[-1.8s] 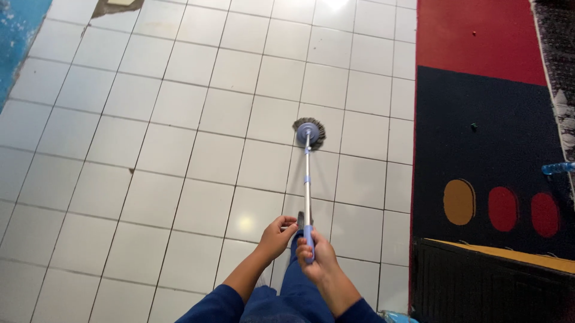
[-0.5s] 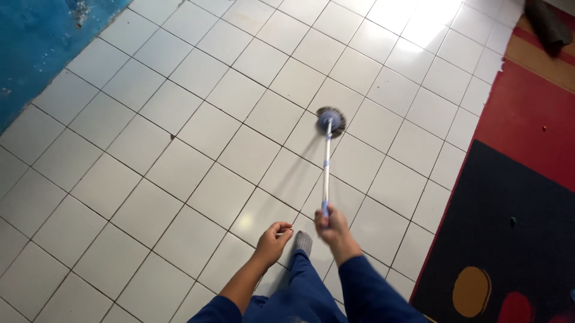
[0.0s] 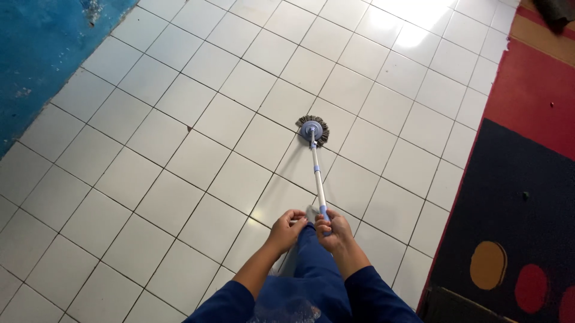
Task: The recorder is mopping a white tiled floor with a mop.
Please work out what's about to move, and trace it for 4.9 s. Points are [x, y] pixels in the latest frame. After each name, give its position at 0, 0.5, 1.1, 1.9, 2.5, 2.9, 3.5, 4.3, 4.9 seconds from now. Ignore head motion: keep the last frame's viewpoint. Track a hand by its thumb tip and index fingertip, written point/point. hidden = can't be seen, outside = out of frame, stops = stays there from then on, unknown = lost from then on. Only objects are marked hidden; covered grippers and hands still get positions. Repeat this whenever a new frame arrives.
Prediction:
spin mop with lavender and silver handle: [316, 169] [326, 108] [305, 122] [287, 130] [298, 75] [275, 117] [254, 115] [260, 62] [228, 120]
left hand: [305, 220]/[304, 214] [301, 195]/[299, 192] [294, 186]/[292, 183] [285, 195]/[283, 189] [288, 169]/[285, 168] [284, 161]/[278, 156] [267, 152]/[265, 144] [279, 119]/[271, 116] [252, 145]/[243, 134]
right hand: [328, 208]/[323, 215] [333, 141]/[328, 145] [311, 155]/[308, 161] [302, 166]/[300, 166] [302, 122]/[300, 126] [295, 151]/[292, 154] [273, 144]/[271, 149] [273, 97]/[274, 100] [256, 146]/[257, 151]

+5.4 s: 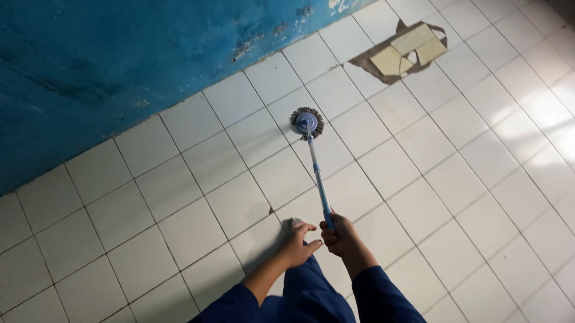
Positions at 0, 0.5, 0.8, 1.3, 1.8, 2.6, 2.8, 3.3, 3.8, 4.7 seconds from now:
spin mop with lavender and silver handle: [316, 166] [333, 97] [331, 123] [320, 105] [309, 136] [273, 253] [284, 283] [289, 263] [273, 178] [262, 188]
left hand: [320, 243]/[315, 228] [337, 193]/[328, 185] [350, 179]/[341, 174] [351, 171]/[343, 166] [333, 197]/[326, 191] [300, 305]/[304, 290] outside/[322, 318] [327, 316]/[329, 303] [301, 225]/[302, 218] [286, 242]/[285, 232]
right hand: [331, 213]/[327, 208] [341, 133]/[340, 138] [353, 169]/[351, 180] [339, 143]/[339, 153] [334, 176]/[335, 187] [302, 309]/[296, 303] outside outside/[328, 311] [303, 235]/[301, 222] [287, 247]/[283, 242]

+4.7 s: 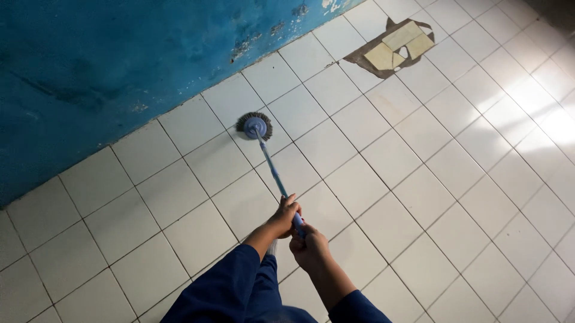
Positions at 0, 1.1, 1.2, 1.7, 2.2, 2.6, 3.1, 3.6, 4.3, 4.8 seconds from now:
spin mop with lavender and silver handle: [273, 170] [302, 221] [305, 207] [308, 202] [289, 278] outside [326, 263] [330, 264] outside outside
left hand: [298, 222]/[298, 211] [293, 293]/[305, 277] [292, 278]/[304, 263] [291, 265]/[302, 256] outside outside outside/[307, 318] [290, 321]/[314, 312] outside outside
right hand: [303, 224]/[298, 220] [304, 283]/[297, 287] [302, 267]/[296, 270] [301, 264]/[296, 266] outside outside outside outside outside outside

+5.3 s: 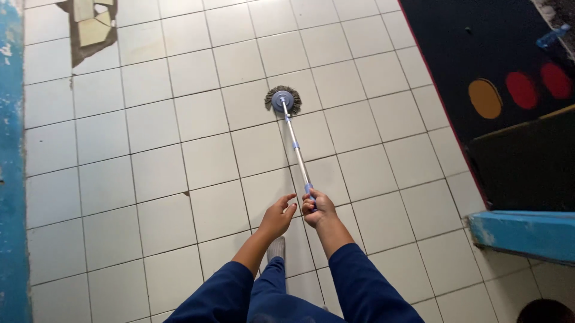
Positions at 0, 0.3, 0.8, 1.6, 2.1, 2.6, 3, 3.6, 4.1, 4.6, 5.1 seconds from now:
spin mop with lavender and silver handle: [296, 146] [309, 178] [328, 243] [329, 149] [334, 165] [368, 124] [379, 122] [403, 94] [404, 133] [405, 209] [352, 215]
left hand: [295, 206]/[295, 195] [313, 227]/[312, 218] [332, 264]/[332, 255] [283, 215]/[285, 209] [309, 208]/[311, 201] [322, 182]/[321, 178] [354, 162]/[352, 156] [340, 151]/[339, 149] [335, 159]/[336, 157] [312, 203]/[315, 199] [324, 230]/[328, 227]
right hand: [310, 189]/[309, 194] [318, 224]/[315, 227] [342, 287]/[337, 300] [327, 190]/[323, 195] [328, 210]/[322, 216] [357, 162]/[351, 166] [367, 160]/[366, 166] [383, 117]/[379, 117] [386, 160]/[382, 165] [386, 238]/[376, 238] [333, 258]/[325, 253]

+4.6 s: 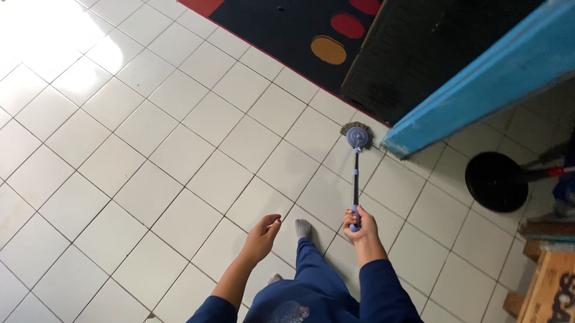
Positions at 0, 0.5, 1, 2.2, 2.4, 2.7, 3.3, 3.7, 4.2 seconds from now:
spin mop with lavender and silver handle: [356, 171] [318, 206] [316, 177] [348, 257] [350, 259] [345, 210] [356, 190] [346, 248] [339, 206]
left hand: [278, 222]/[279, 216] [303, 238]/[305, 231] [308, 227]/[309, 223] [356, 313]/[354, 298] [361, 313]/[358, 298] [346, 282]/[342, 271] [348, 273]/[343, 263] [370, 303]/[365, 290] [361, 281]/[354, 272]
right hand: [358, 204]/[351, 211] [327, 255]/[319, 256] [322, 221]/[317, 228] [357, 309]/[353, 309] [364, 313]/[360, 316] [357, 257]/[352, 264] [372, 236]/[368, 241] [370, 307]/[366, 315] [365, 255]/[361, 254]

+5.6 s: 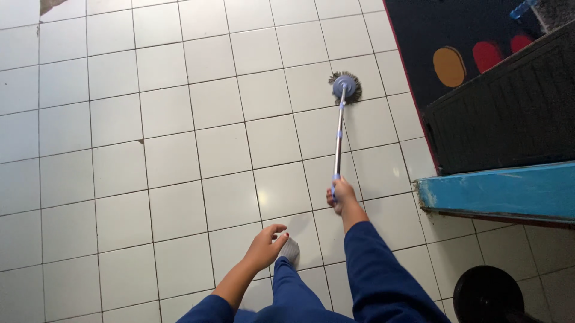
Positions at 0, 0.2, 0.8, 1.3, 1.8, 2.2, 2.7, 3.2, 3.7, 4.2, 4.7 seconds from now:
spin mop with lavender and silver handle: [340, 135] [325, 164] [271, 240] [293, 159] [283, 195] [247, 244] [247, 220] [232, 193] [262, 222] [209, 215] [150, 193]
left hand: [287, 235]/[285, 227] [279, 250]/[278, 241] [247, 287]/[248, 274] [259, 265]/[257, 255] [265, 280]/[263, 269] [271, 290]/[280, 264] [290, 251]/[282, 245] [275, 210]/[269, 206] [307, 237]/[296, 237] [256, 232]/[256, 229] [195, 214]/[197, 210]
right hand: [334, 180]/[332, 181] [325, 218]/[323, 217] [286, 314]/[290, 296] [308, 202]/[306, 197] [301, 246]/[300, 243] [282, 316]/[280, 299] [287, 290]/[285, 269] [265, 240]/[263, 225] [296, 280]/[293, 258] [260, 258]/[249, 242] [200, 235]/[189, 223]

